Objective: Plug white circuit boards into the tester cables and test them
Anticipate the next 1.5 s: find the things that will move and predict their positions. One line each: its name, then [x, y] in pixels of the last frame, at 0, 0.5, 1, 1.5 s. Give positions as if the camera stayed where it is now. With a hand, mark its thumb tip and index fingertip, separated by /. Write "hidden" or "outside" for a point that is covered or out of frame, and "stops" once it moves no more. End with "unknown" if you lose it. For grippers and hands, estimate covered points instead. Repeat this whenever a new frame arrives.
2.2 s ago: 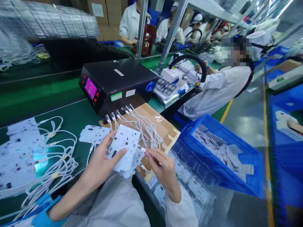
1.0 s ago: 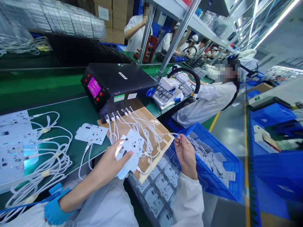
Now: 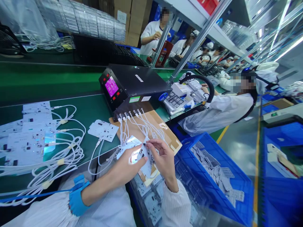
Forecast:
white circuit board: [144, 160] [147, 161] [148, 161] [155, 154]
left hand: [149, 155]/[150, 145] [152, 155]/[154, 147] [155, 156]/[157, 147] [162, 152]/[161, 149]
right hand: [148, 144]/[148, 142] [151, 145]/[151, 143] [151, 144]/[152, 142] [154, 172]/[156, 158]

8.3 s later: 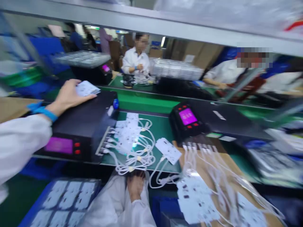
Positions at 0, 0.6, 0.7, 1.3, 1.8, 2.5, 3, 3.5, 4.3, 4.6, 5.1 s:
right hand: [132, 178]/[137, 173] [138, 178]/[140, 184] [138, 178]/[140, 185] [134, 178]/[136, 180] [134, 178]/[140, 176] stops

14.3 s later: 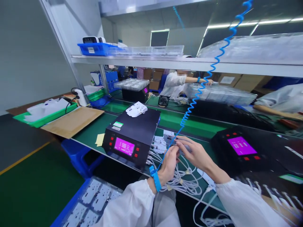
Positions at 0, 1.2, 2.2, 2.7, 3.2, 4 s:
stack of white circuit boards: [182, 145] [188, 134] [195, 144] [189, 127] [179, 134] [196, 132]
white circuit board: [160, 145] [160, 145] [169, 140] [176, 136] [177, 137] [196, 134]
left hand: [179, 143]/[181, 151] [191, 146]/[191, 149] unknown
right hand: [177, 144]/[173, 141] [197, 131]/[195, 135] [197, 142]/[204, 141] [191, 129]/[187, 126] [179, 138]/[174, 135] [219, 129]/[205, 134]

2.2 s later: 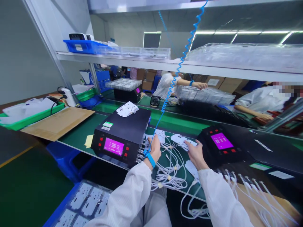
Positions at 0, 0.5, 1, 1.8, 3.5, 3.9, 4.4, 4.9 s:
stack of white circuit boards: [183, 141] [177, 126] [167, 132] [183, 130] hidden [194, 132] [181, 136] [179, 138]
white circuit board: [158, 138] [163, 134] [163, 135] [181, 132] hidden hidden hidden hidden
white circuit board: [160, 136] [160, 136] [160, 136] [160, 136] [167, 132] [179, 139] [178, 143] [177, 142]
right hand: [185, 140]/[191, 138] [179, 128]/[175, 125] [168, 136]/[163, 134] [202, 127]/[191, 131] unknown

